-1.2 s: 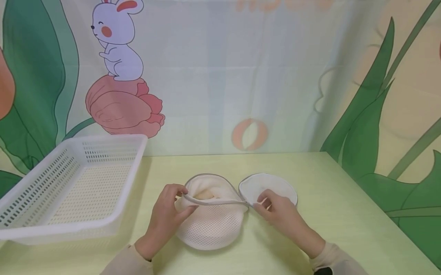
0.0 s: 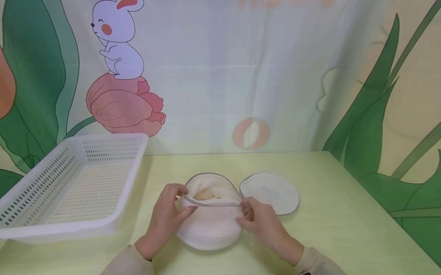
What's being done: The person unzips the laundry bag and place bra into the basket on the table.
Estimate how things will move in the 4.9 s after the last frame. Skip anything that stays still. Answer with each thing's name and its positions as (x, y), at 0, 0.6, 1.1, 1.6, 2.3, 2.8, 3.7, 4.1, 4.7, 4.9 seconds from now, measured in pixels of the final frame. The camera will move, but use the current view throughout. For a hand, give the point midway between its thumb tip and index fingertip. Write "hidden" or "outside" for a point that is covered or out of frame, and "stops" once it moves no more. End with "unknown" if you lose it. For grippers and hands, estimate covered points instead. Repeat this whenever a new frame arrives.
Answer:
white mesh laundry bag: (211, 214) (211, 215) (211, 216) (210, 219) (208, 220) (207, 221) stops
beige bra: (205, 194) (205, 194) (205, 194) (205, 194) (210, 202) (201, 202) (200, 204) (199, 204) (202, 200) (202, 199)
left hand: (194, 194) (196, 195) (202, 183) (216, 178) (211, 193) (198, 197) (191, 205) (192, 205) (193, 200) (192, 199)

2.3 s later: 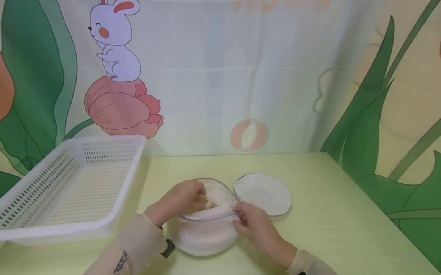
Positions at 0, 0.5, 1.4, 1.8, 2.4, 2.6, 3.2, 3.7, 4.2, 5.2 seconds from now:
beige bra: (206, 204) (198, 204) (196, 206) (196, 206) (198, 201) (198, 201) (199, 195) (200, 192) (199, 189) (198, 176)
left hand: (208, 195) (194, 198) (188, 206) (188, 207) (190, 202) (189, 200) (190, 188) (190, 184) (189, 178) (184, 170)

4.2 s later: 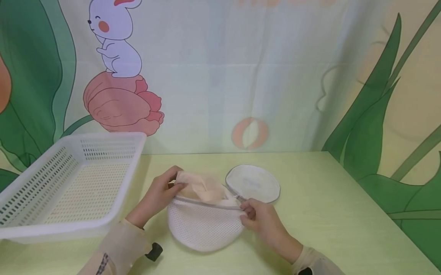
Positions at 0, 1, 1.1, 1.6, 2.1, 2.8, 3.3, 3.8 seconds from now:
beige bra: (201, 188) (200, 175) (199, 173) (200, 170) (200, 166) (199, 160) (185, 156) (137, 152)
left hand: (190, 177) (185, 168) (184, 168) (184, 166) (181, 161) (179, 153) (167, 145) (127, 139)

